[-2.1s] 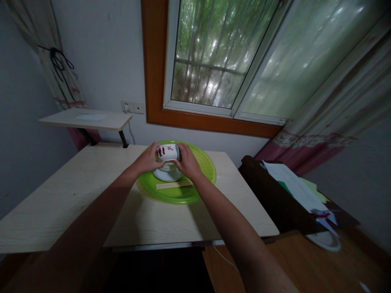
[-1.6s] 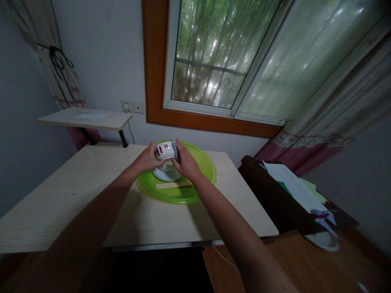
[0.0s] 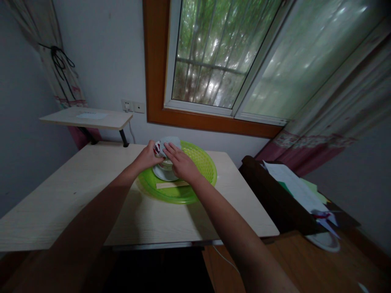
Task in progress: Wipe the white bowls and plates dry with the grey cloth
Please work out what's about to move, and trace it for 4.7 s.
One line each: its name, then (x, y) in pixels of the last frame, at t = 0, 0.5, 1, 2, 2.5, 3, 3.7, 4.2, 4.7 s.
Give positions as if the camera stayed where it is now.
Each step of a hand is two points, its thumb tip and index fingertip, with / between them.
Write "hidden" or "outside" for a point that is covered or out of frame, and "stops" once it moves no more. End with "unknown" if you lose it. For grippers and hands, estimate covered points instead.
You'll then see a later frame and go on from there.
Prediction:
grey cloth: (170, 144) (172, 153) (169, 143) (169, 155) (174, 161) (174, 163) (176, 154) (178, 155) (171, 147)
right hand: (174, 163)/(164, 149) (172, 161)/(172, 144) (170, 163)/(164, 148) (169, 163)/(165, 147) (174, 158)/(179, 142) (177, 160)/(180, 144) (176, 159)/(178, 142) (183, 156)/(176, 142) (173, 161)/(164, 151)

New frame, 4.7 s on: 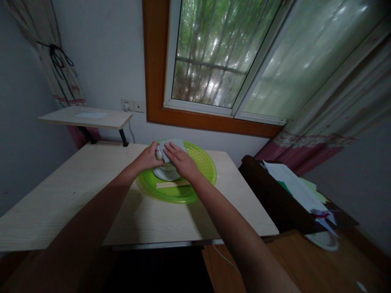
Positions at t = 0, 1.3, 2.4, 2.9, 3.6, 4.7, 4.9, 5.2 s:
grey cloth: (171, 146) (170, 145) (172, 163) (174, 158) (168, 145) (175, 147) (176, 157) (175, 162)
right hand: (173, 160)/(164, 150) (169, 164)/(164, 148) (173, 160)/(179, 143) (174, 161)/(175, 144) (173, 161)/(163, 150) (171, 160)/(170, 143) (172, 158)/(176, 140) (173, 159)/(177, 141)

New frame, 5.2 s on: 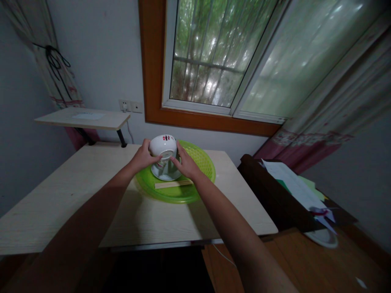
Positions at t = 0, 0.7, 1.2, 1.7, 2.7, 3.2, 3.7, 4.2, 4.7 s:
grey cloth: (173, 162) (174, 147) (172, 163) (170, 166) (169, 167) (170, 167) (174, 160) (174, 160) (183, 161)
right hand: (171, 159)/(176, 141) (169, 163)/(168, 145) (171, 157)/(172, 141) (172, 157)/(175, 141) (170, 159)/(176, 141) (171, 160)/(176, 143) (177, 155)/(177, 142) (180, 154)/(178, 152) (189, 152)/(190, 152)

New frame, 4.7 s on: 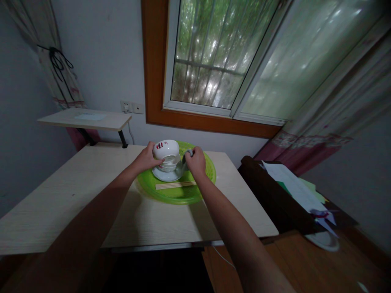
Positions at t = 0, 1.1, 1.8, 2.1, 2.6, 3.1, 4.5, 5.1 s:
grey cloth: (184, 162) (170, 146) (178, 151) (170, 145) (177, 150) (166, 144) (173, 146) (181, 155)
right hand: (189, 153)/(191, 154) (171, 165)/(164, 156) (175, 157)/(176, 142) (170, 166)/(162, 153) (176, 157)/(175, 143) (171, 169)/(160, 156) (169, 165)/(164, 150) (172, 160)/(178, 143)

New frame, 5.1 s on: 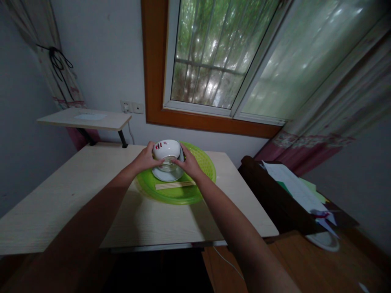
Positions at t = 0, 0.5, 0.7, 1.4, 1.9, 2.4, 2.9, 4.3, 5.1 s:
grey cloth: (181, 155) (183, 154) (181, 154) (167, 146) (178, 153) (170, 146) (177, 151) (171, 154) (175, 150)
right hand: (172, 160)/(178, 143) (173, 160)/(179, 143) (172, 161)/(177, 144) (168, 166)/(160, 153) (175, 158)/(177, 144) (167, 165)/(164, 149) (175, 158)/(176, 142) (169, 169)/(172, 149) (169, 168)/(170, 148)

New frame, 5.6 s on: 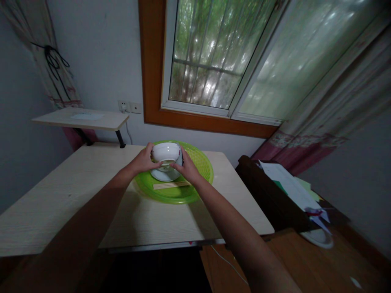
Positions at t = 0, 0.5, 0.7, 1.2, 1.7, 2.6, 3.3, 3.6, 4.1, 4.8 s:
white bowl with red pattern: (166, 152) (169, 153) (168, 155) (164, 155) (162, 153) (160, 155) (164, 154) (160, 154) (159, 146) (160, 154)
grey cloth: (180, 158) (184, 157) (182, 158) (174, 156) (170, 152) (170, 150) (173, 152) (167, 150) (168, 154) (171, 150)
right hand: (170, 164)/(178, 144) (172, 162)/(180, 146) (173, 163)/(177, 146) (169, 166)/(170, 147) (168, 165)/(169, 146) (165, 169)/(161, 152) (172, 160)/(172, 145) (164, 171)/(158, 155) (169, 164)/(171, 146) (165, 170)/(162, 152)

